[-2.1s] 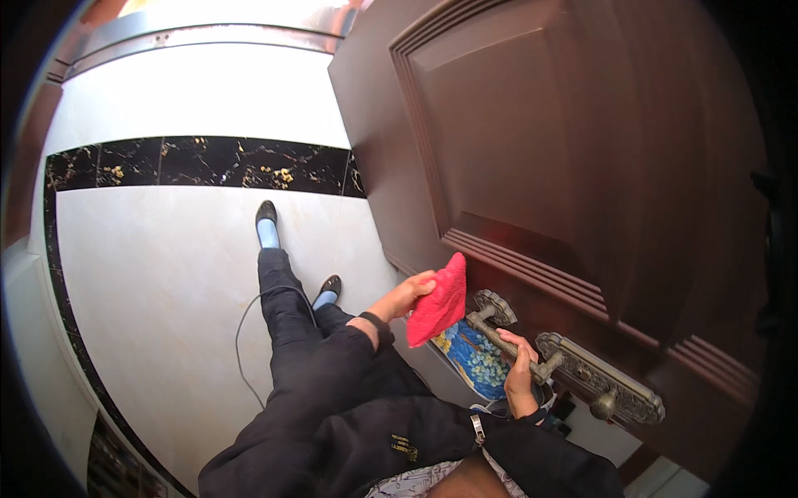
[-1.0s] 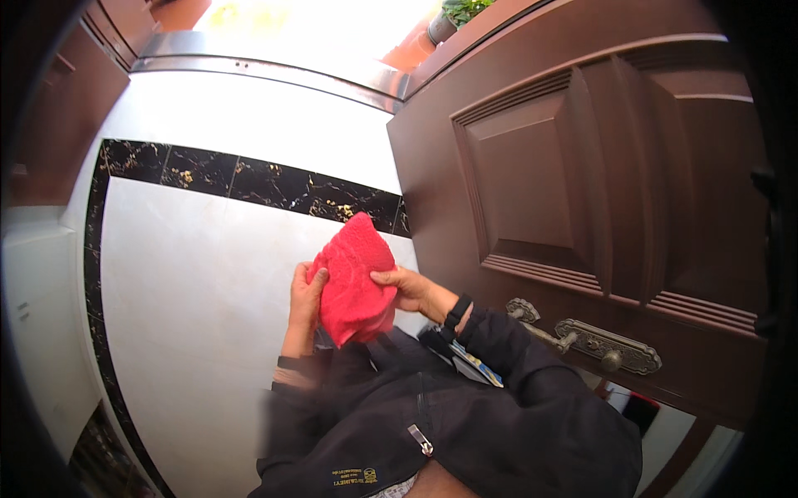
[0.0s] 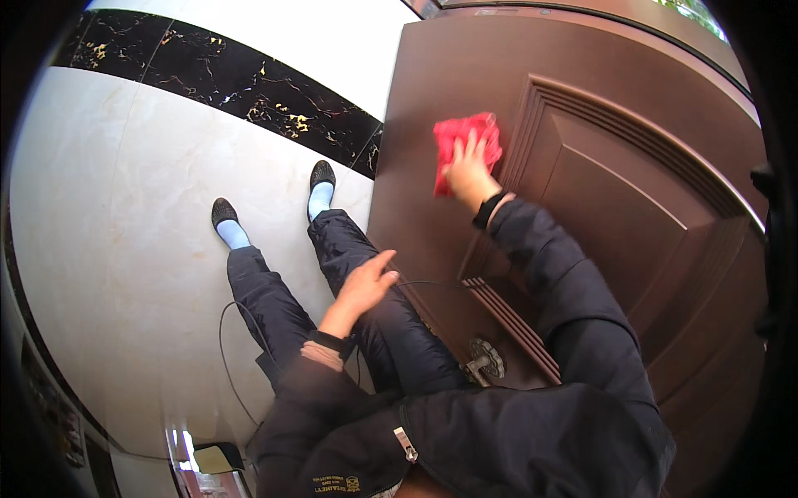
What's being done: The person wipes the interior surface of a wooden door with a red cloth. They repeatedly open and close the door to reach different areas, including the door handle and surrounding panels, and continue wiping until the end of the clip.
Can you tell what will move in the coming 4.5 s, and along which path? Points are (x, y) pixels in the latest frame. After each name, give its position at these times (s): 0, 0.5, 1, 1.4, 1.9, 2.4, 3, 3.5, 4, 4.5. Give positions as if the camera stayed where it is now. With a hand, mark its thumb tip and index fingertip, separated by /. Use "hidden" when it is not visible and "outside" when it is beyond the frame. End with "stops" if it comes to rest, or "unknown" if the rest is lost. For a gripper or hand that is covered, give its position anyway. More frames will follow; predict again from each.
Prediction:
red cloth: (466, 144) (434, 167) (443, 70) (386, 225) (404, 72) (450, 39) (422, 112) (468, 103) (635, 136) (449, 209)
left hand: (394, 275)/(390, 252) (303, 269)/(296, 250) (267, 275)/(266, 264) (270, 286)/(270, 276) (259, 268)/(258, 260) (254, 266)/(255, 259) (254, 278)/(253, 266) (205, 280)/(203, 259) (129, 284)/(127, 256) (109, 233)/(115, 183)
right hand: (454, 178)/(455, 169) (427, 176)/(429, 171) (431, 92)/(428, 83) (383, 237)/(383, 233) (397, 80)/(401, 78) (438, 45)/(440, 38) (414, 135)/(417, 129) (455, 116)/(462, 113) (626, 138)/(630, 132) (461, 231)/(472, 213)

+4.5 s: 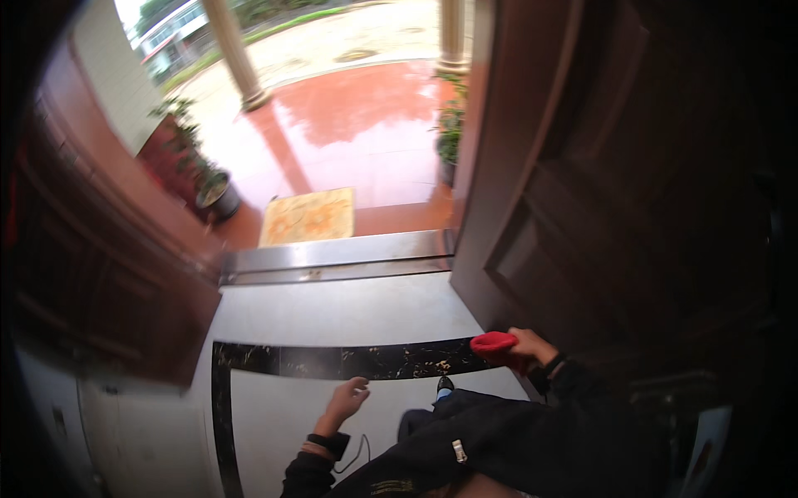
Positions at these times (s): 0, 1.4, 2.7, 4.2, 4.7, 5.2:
red cloth: (495, 346) (568, 256) (519, 474) (669, 396) (643, 431) (653, 400)
brown wooden door with ornate handle: (623, 199) (623, 199) (623, 199) (640, 191) (631, 222) (628, 248)
left hand: (369, 390)/(368, 381) (458, 263)/(472, 250) (580, 407)/(598, 399) (652, 396)/(660, 380) (625, 394)/(632, 375) (579, 417)/(588, 394)
right hand: (506, 349)/(510, 338) (573, 268)/(598, 257) (521, 480)/(528, 480) (654, 405)/(672, 396) (642, 444)/(651, 427) (634, 402)/(652, 394)

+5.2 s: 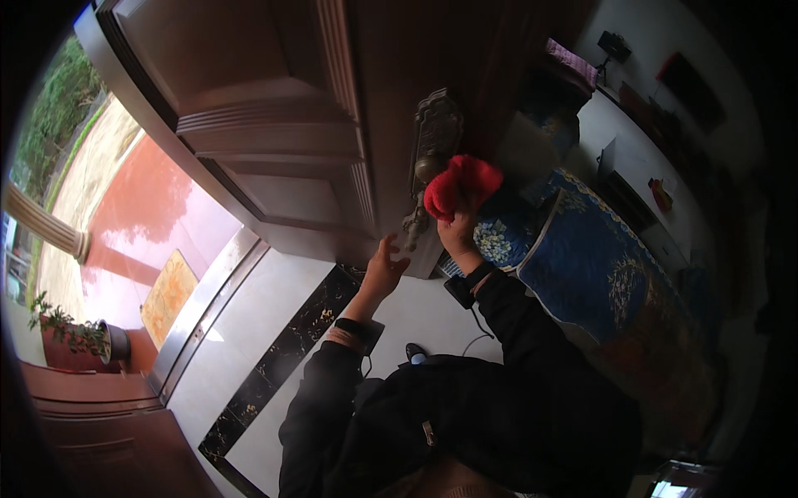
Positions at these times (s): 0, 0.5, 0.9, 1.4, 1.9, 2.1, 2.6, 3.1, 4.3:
red cloth: (461, 186) (444, 207) (423, 228) (390, 277) (398, 277) (371, 210) (394, 181) (374, 251) (501, 179)
brown wooden door with ornate handle: (299, 112) (299, 112) (299, 112) (299, 112) (299, 112) (299, 112) (299, 112) (299, 112) (284, 82)
left hand: (407, 261)/(393, 236) (390, 286)/(384, 269) (387, 295)/(385, 282) (363, 274)/(366, 260) (395, 276)/(395, 249) (376, 211)/(346, 180) (401, 196)/(395, 175) (380, 258)/(375, 247) (425, 214)/(411, 215)
right hand: (442, 205)/(448, 181) (450, 228)/(448, 208) (448, 243)/(439, 219) (408, 252)/(386, 254) (408, 259)/(416, 272) (440, 248)/(444, 247) (486, 212)/(493, 199) (452, 256)/(452, 255) (501, 182)/(517, 156)

